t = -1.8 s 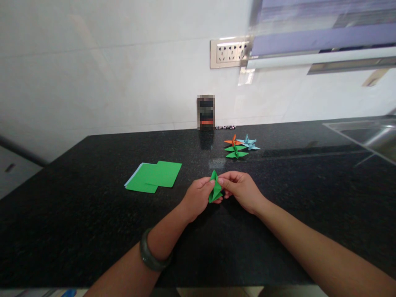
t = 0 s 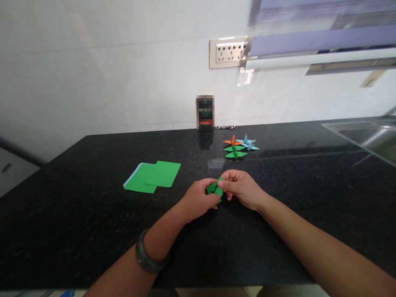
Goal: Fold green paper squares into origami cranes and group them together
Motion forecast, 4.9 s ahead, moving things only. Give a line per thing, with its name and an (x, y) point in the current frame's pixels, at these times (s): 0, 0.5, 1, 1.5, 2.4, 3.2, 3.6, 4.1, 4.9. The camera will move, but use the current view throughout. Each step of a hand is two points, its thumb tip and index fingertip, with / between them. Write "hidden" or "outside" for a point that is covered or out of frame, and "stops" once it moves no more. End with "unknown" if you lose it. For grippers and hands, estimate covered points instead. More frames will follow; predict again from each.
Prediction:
left hand: (223, 197)/(225, 187) (224, 188)/(219, 185) (221, 190)/(220, 190) (218, 192)/(220, 190) (215, 178)/(222, 177) (219, 177)/(223, 180) (220, 180)/(224, 184) (219, 183)/(225, 189) (219, 183)/(224, 190)
right hand: (218, 183)/(222, 184) (216, 182)/(221, 184) (216, 183)/(221, 188) (221, 172)/(222, 185) (219, 181)/(221, 185) (217, 179)/(219, 184) (221, 175)/(221, 181) (222, 175)/(222, 181) (221, 172)/(224, 183)

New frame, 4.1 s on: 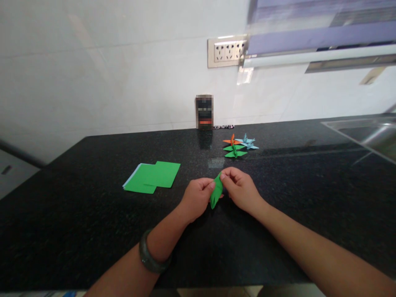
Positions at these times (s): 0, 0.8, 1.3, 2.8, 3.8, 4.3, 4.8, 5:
partly folded green origami paper: (217, 190) (216, 190) (214, 179) (216, 180) (219, 180) (217, 180) (214, 182) (210, 181)
left hand: (218, 183)/(223, 189) (218, 182)/(222, 190) (214, 177)/(212, 165) (220, 183)/(218, 178) (225, 188)/(222, 183) (218, 179)/(217, 187) (215, 177)/(214, 189) (214, 178)/(214, 188)
right hand: (221, 175)/(220, 181) (219, 172)/(223, 183) (210, 184)/(216, 194) (226, 181)/(217, 179) (220, 180)/(221, 183) (218, 176)/(220, 176) (216, 177)/(219, 188) (216, 186)/(212, 174)

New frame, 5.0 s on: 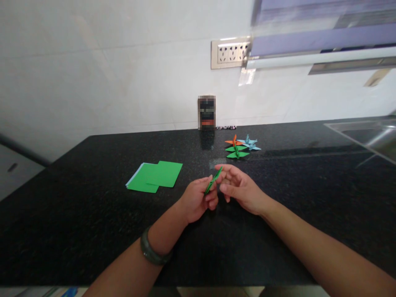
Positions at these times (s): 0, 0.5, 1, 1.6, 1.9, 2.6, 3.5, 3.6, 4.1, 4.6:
partly folded green origami paper: (213, 181) (222, 185) (220, 185) (218, 179) (214, 179) (217, 178) (216, 178) (216, 177) (214, 181) (221, 189)
left hand: (218, 178)/(217, 187) (223, 182)/(221, 183) (222, 182)/(221, 185) (214, 174)/(215, 179) (211, 172)/(212, 178) (216, 178)/(215, 180) (216, 177)/(213, 181) (215, 177)/(214, 181) (215, 180)/(214, 185) (223, 189)/(222, 175)
right hand: (220, 186)/(216, 173) (220, 183)/(226, 188) (222, 179)/(224, 185) (224, 179)/(223, 174) (222, 183)/(219, 178) (224, 179)/(222, 178) (224, 187)/(220, 184) (224, 187)/(220, 185) (220, 187)/(216, 189) (222, 183)/(217, 180)

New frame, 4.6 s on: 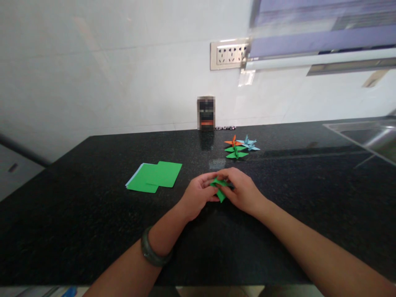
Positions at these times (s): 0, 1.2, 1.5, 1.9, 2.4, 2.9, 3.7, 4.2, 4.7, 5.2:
partly folded green origami paper: (219, 189) (221, 187) (221, 187) (219, 187) (221, 188) (221, 188) (222, 191) (214, 184) (215, 183) (211, 182)
left hand: (221, 189)/(221, 175) (215, 176)/(221, 181) (219, 179)/(221, 182) (215, 175)/(218, 181) (217, 179)/(218, 181) (221, 181)/(220, 181) (222, 187)/(217, 185) (215, 178)/(210, 180) (216, 178)/(211, 180) (214, 176)/(213, 181)
right hand: (220, 183)/(215, 179) (221, 179)/(218, 178) (222, 177)/(220, 176) (221, 178)/(219, 180) (222, 177)/(219, 180) (222, 176)/(222, 179) (221, 174)/(219, 179) (216, 180)/(218, 182) stops

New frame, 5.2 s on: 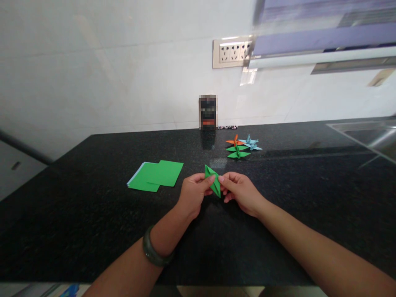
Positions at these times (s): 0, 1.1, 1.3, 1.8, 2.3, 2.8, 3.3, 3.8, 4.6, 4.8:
partly folded green origami paper: (213, 181) (212, 181) (211, 180) (212, 179) (220, 191) (217, 185) (217, 189) (223, 197) (222, 194) (220, 186)
left hand: (217, 176)/(216, 181) (215, 175)/(213, 181) (214, 174)/(212, 179) (215, 175)/(213, 181) (225, 188)/(221, 195) (216, 187)/(213, 195) (219, 188)/(214, 197) (230, 195)/(224, 198) (224, 192)/(219, 199) (225, 190)/(222, 193)
right hand: (217, 178)/(221, 186) (213, 189)/(220, 191) (214, 193)/(218, 194) (211, 191)/(218, 199) (223, 186)/(223, 182) (223, 183)/(220, 184) (223, 178)/(221, 178) (221, 186)/(226, 189) (222, 185)/(222, 186) (221, 183)/(222, 184)

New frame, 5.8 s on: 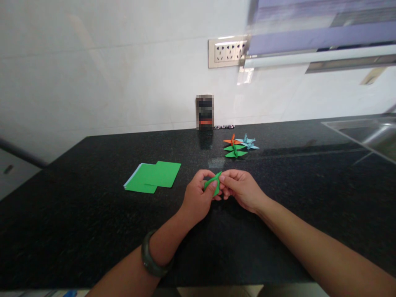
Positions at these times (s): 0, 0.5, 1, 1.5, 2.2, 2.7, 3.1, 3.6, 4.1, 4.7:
left hand: (220, 181)/(215, 179) (220, 181)/(215, 178) (219, 184)/(218, 180) (221, 183)/(214, 179) (222, 185)/(222, 188) (221, 184)/(220, 194) (221, 184)/(216, 195) (208, 172)/(201, 179) (215, 177)/(212, 188) (214, 177)/(213, 183)
right hand: (218, 177)/(220, 184) (218, 179)/(219, 183) (217, 177)/(218, 182) (219, 173)/(220, 183) (219, 180)/(219, 182) (217, 179)/(222, 186) (221, 176)/(222, 177) (213, 192)/(217, 196) (208, 192)/(212, 198) (218, 181)/(218, 182)

